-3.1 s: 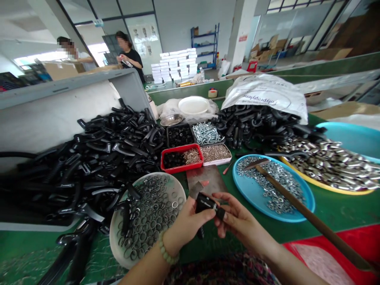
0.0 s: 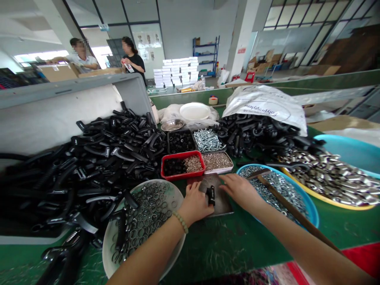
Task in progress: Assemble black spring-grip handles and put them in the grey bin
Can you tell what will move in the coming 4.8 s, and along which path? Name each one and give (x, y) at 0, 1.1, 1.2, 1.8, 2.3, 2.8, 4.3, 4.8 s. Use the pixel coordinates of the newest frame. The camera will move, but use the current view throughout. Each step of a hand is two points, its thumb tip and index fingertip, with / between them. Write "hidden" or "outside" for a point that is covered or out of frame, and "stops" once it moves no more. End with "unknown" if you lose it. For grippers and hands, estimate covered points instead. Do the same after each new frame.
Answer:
wooden-handled hammer: (294, 211) (285, 213) (323, 223) (315, 214) stops
black grip handle with adjuster: (211, 196) (211, 196) (213, 198) (209, 192) (211, 189) (212, 194) (233, 202) (227, 220)
silver coil spring: hidden hidden hidden hidden (252, 178) (228, 188) (222, 185) (216, 192)
left hand: (211, 205)/(208, 189) (208, 202)/(211, 187) (209, 201)/(212, 189) (212, 179)/(204, 173) (222, 190)/(210, 180) (219, 193)/(208, 177) (230, 193)/(222, 189) (223, 197)/(218, 196)
right hand: (226, 185)/(225, 182) (244, 187)/(241, 183) (259, 188)/(256, 182) (319, 175)/(321, 173) (260, 180)/(255, 174) (229, 182)/(231, 190) (305, 157)/(308, 159) (294, 149)/(297, 148)

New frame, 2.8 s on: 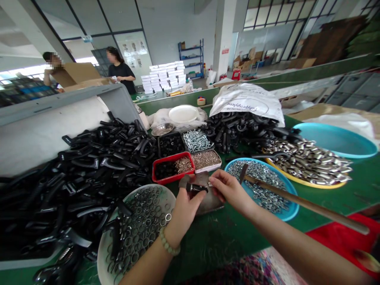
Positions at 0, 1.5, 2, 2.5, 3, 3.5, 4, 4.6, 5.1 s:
black grip handle with adjuster: (197, 191) (215, 196) (210, 213) (210, 227) (195, 238) (198, 231) (196, 214) (194, 200) (199, 197)
plain black grip handle: hidden hidden (269, 151) (237, 219) (243, 237) (222, 233) (203, 187) (193, 186) (197, 184)
silver coil spring: (210, 184) (204, 181) (198, 189) (208, 193) (207, 202) (199, 194) (203, 191) (206, 189) (207, 189)
left hand: (202, 189)/(194, 176) (211, 188)/(206, 185) (204, 193)/(203, 192) (210, 199)/(207, 201) (208, 207)/(202, 212) (201, 200)/(199, 204) (198, 197)/(199, 197) (182, 159)/(182, 161) (195, 187)/(197, 184)
right hand: (209, 178)/(213, 185) (281, 146)/(285, 147) (271, 140)/(275, 139) (223, 187)/(223, 196) (206, 194)/(214, 206) (205, 184)/(204, 197) (182, 162)/(182, 165) (210, 182)/(210, 184) (210, 187)/(210, 188)

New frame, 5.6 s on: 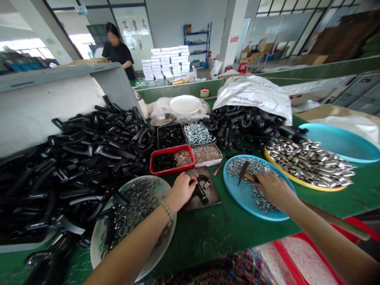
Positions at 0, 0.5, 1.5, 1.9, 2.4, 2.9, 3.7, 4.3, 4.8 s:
wooden-handled hammer: (294, 199) (259, 204) (281, 193) (281, 193) (281, 193) (281, 193) (281, 193) (281, 193) (242, 200)
plain black grip handle: (199, 178) (196, 179) (207, 201) stops
silver coil spring: (207, 184) (207, 185) (201, 180) stops
left hand: (195, 181)/(198, 180) (196, 196)/(199, 184) (195, 189)/(193, 191) (206, 151)/(204, 153) (202, 154)/(202, 155) (197, 185)/(198, 185) (197, 196)/(199, 193) stops
right hand: (258, 183)/(256, 176) (225, 186)/(218, 177) (211, 154)/(211, 155) (211, 154)/(209, 154) (203, 172)/(202, 174) (202, 175)/(201, 176) (202, 175)/(202, 175) (226, 174)/(225, 166) (227, 188)/(220, 175)

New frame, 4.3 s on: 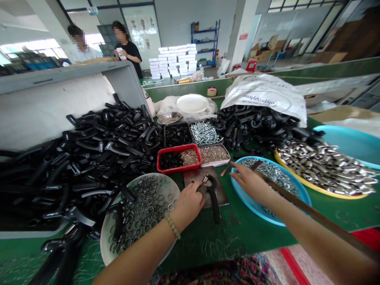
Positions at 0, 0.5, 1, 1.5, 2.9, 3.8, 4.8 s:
wooden-handled hammer: (298, 203) (254, 202) (242, 197) (243, 209) (266, 222) (256, 223) (282, 198)
plain black grip handle: (215, 203) (215, 202) (212, 201) (214, 199) (218, 202) (215, 201) (214, 193)
left hand: (204, 196)/(206, 190) (203, 196)/(205, 190) (204, 195)/(205, 192) (198, 155)/(197, 156) (208, 182)/(207, 182) (198, 206)/(201, 195) (180, 161)/(183, 158)
right hand: (235, 175)/(233, 167) (236, 189)/(228, 176) (227, 187)/(221, 176) (229, 200)/(221, 188) (249, 200)/(242, 190) (234, 201)/(227, 184) (213, 195)/(218, 196)

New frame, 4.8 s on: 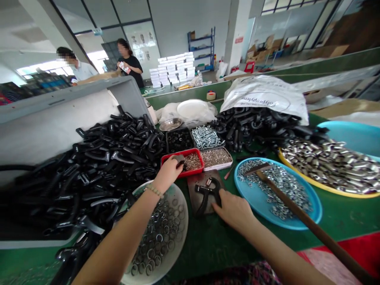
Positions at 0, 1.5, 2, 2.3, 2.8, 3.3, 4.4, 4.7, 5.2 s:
black grip handle with adjuster: (204, 199) (43, 264) (59, 275) hidden hidden hidden hidden hidden hidden
plain black grip handle: (218, 197) (65, 271) (74, 275) hidden hidden hidden hidden hidden hidden
silver coil spring: (209, 182) (59, 233) (69, 247) hidden hidden hidden hidden hidden hidden
silver bolt: hidden hidden hidden hidden (216, 171) (212, 175) (206, 206) (205, 209) (199, 200)
small black adjuster knob: hidden hidden hidden hidden hidden (204, 171) (201, 213) (201, 215) (203, 207)
left hand: (183, 166)/(185, 163) (54, 264)/(53, 273) (57, 277)/(56, 278) unknown

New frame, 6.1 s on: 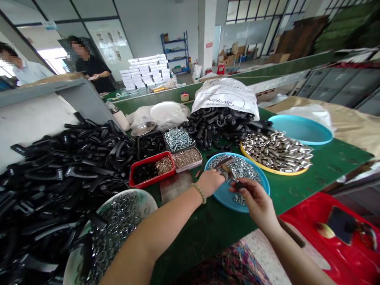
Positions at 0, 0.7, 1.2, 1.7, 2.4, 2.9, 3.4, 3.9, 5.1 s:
silver bolt: (232, 182) (200, 194) (186, 202) (181, 202) (175, 202) (173, 202) (176, 207) (176, 205) (175, 215)
small black adjuster knob: (239, 186) (207, 203) (194, 206) (189, 207) (184, 207) (181, 208) (183, 208) (184, 209) (183, 220)
small silver nut: hidden (195, 188) (180, 201) (174, 201) (166, 201) (166, 201) (167, 207) (170, 203) (170, 214)
left hand: (219, 180)/(221, 183) (195, 191)/(196, 186) (174, 202)/(179, 203) (169, 207)/(179, 190) (161, 190)/(169, 184) (165, 199)/(170, 191) (161, 203)/(168, 201) (169, 198)/(172, 200) (170, 215)/(173, 209)
right hand: (241, 188)/(239, 181) (212, 206)/(203, 200) (195, 208)/(192, 200) (189, 207)/(186, 204) (185, 207)/(183, 204) (183, 207)/(181, 205) (183, 210)/(183, 202) (185, 210)/(184, 205) (184, 220)/(181, 216)

